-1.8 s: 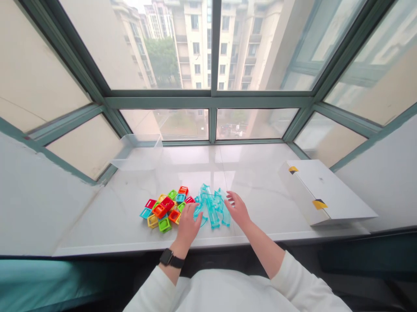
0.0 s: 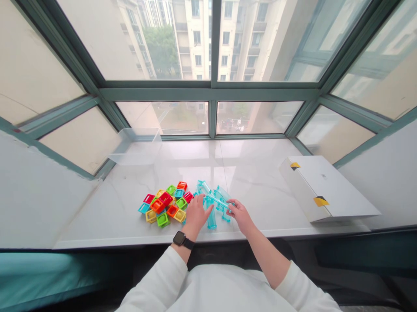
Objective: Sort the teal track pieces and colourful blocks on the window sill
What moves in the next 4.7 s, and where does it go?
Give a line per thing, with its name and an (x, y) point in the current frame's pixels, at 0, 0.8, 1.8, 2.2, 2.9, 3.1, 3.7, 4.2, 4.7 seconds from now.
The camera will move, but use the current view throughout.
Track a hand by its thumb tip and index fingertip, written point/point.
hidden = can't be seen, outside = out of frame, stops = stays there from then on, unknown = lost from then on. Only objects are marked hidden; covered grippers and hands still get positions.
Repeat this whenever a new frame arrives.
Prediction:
straight teal track piece: (217, 201) (218, 198) (212, 206) (220, 201) (243, 183) (242, 184) (238, 186) stops
left hand: (211, 204)/(205, 196) (212, 213)/(211, 208) (203, 200)/(205, 205) (206, 200)/(209, 200) (237, 219)/(239, 218) (226, 200)/(230, 202) (232, 212)/(232, 210) (223, 210)/(224, 208) (204, 208)/(205, 206)
right hand: (228, 204)/(227, 202) (223, 211)/(224, 208) (219, 223)/(217, 209) (227, 214)/(227, 203) (244, 194)/(248, 191) (242, 193)/(246, 191) (237, 195)/(242, 194) (235, 195)/(240, 194) (235, 203)/(235, 205)

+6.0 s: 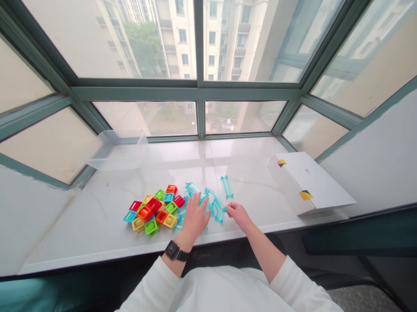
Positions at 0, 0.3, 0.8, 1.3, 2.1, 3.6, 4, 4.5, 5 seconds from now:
wavy teal track piece: (216, 199) (218, 197) (216, 191) (194, 198) (215, 203) (218, 205) (220, 205) (214, 202) (204, 197)
left hand: (208, 209)/(208, 198) (212, 205)/(211, 199) (210, 204)/(213, 199) (201, 209)/(203, 214) (208, 217)/(212, 223) (214, 219)/(217, 223) (212, 215)/(219, 222) (210, 210)/(216, 214) (208, 207)/(212, 207)
right hand: (225, 207)/(227, 212) (226, 207)/(228, 211) (223, 205)/(224, 207) (214, 214)/(212, 209) (214, 210)/(215, 217) (221, 203)/(219, 218) (222, 204)/(221, 217) (219, 212)/(216, 210) (216, 217)/(213, 208)

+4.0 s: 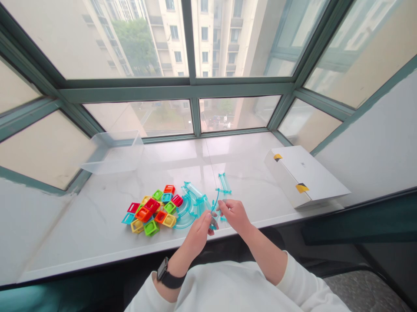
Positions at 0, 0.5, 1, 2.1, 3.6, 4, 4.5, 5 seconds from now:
wavy teal track piece: (216, 202) (211, 199) (201, 195) (239, 183) (248, 180) stops
left hand: (210, 212)/(217, 218) (208, 208)/(214, 211) (205, 205)/(210, 204) (208, 208)/(208, 205) (206, 209)/(205, 207) (206, 210)/(205, 207) (205, 210)/(205, 208) (203, 213)/(203, 210)
right hand: (219, 201)/(219, 214) (216, 209)/(214, 207) (214, 215)/(210, 205) (242, 199)/(244, 190) (249, 190)/(253, 185) (249, 190)/(253, 185) (251, 189)/(255, 183) (229, 194)/(226, 189)

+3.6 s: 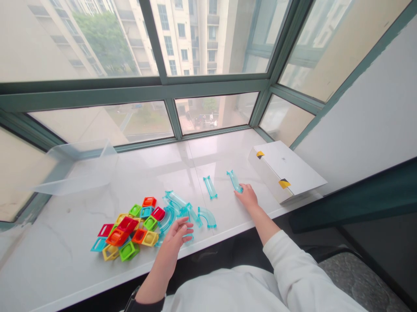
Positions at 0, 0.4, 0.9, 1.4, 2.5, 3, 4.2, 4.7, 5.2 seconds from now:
left hand: (188, 223)/(188, 219) (187, 223)/(188, 219) (187, 224)/(188, 220) (185, 227)/(186, 222) (186, 229)/(187, 224) (186, 229)/(187, 224) (196, 232)/(199, 220) (197, 231)/(201, 221) (202, 232)/(203, 223)
right hand: (236, 191)/(239, 186) (236, 191)/(239, 185) (237, 190)/(240, 183) (216, 199)/(212, 194) (217, 200)/(208, 198) (215, 200)/(208, 198) (213, 220)/(209, 217) (216, 219)/(212, 218) (221, 214)/(218, 212)

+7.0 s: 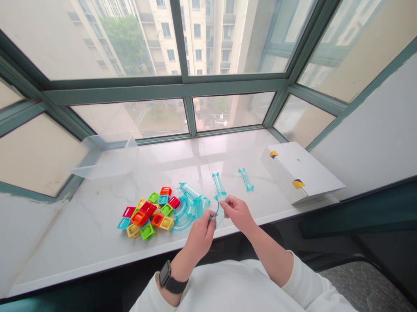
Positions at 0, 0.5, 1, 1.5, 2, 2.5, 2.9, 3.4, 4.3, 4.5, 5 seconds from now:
curved teal track piece: (220, 211) (222, 211) (217, 204) (216, 202) (214, 197) (228, 186) (237, 180) (233, 180) stops
left hand: (214, 218)/(217, 220) (217, 222)/(220, 223) (214, 215)/(216, 219) (215, 214)/(219, 213) (216, 209)/(215, 206) (214, 208)/(214, 205) (202, 212)/(205, 211) (196, 213)/(199, 214) (197, 215)/(200, 216) (195, 215)/(197, 215) (192, 219)/(193, 217)
right hand: (221, 201)/(227, 210) (224, 196)/(226, 211) (219, 211)/(216, 204) (222, 210)/(218, 199) (221, 214)/(215, 208) (230, 203)/(228, 202) (237, 191)/(235, 189) (236, 190)/(233, 189) (238, 193)/(233, 188) (238, 194)/(235, 189) (211, 213)/(212, 206)

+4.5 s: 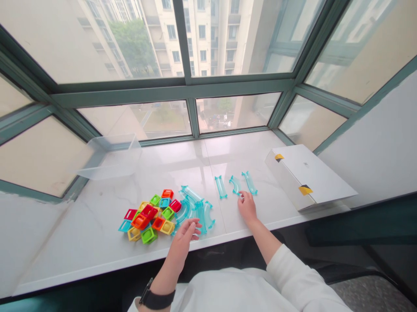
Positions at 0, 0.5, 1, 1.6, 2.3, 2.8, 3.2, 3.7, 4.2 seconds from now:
curved teal track piece: (208, 214) (208, 214) (208, 216) (213, 213) (210, 210) (199, 215) (205, 216) (211, 220) (209, 220)
left hand: (196, 221)/(198, 221) (192, 225)/(194, 222) (192, 228)/(194, 225) (194, 228)/(196, 225) (207, 223)/(206, 214) (201, 216)/(205, 219) (211, 225)/(211, 234) (214, 225)/(209, 239) (212, 224)/(208, 239)
right hand: (241, 199)/(238, 193) (213, 218)/(213, 211) (211, 232)/(210, 217) (217, 225)/(216, 212) (215, 232)/(209, 213) (207, 228)/(208, 225) (208, 218)/(208, 218) (213, 208)/(217, 224) (212, 213)/(221, 224)

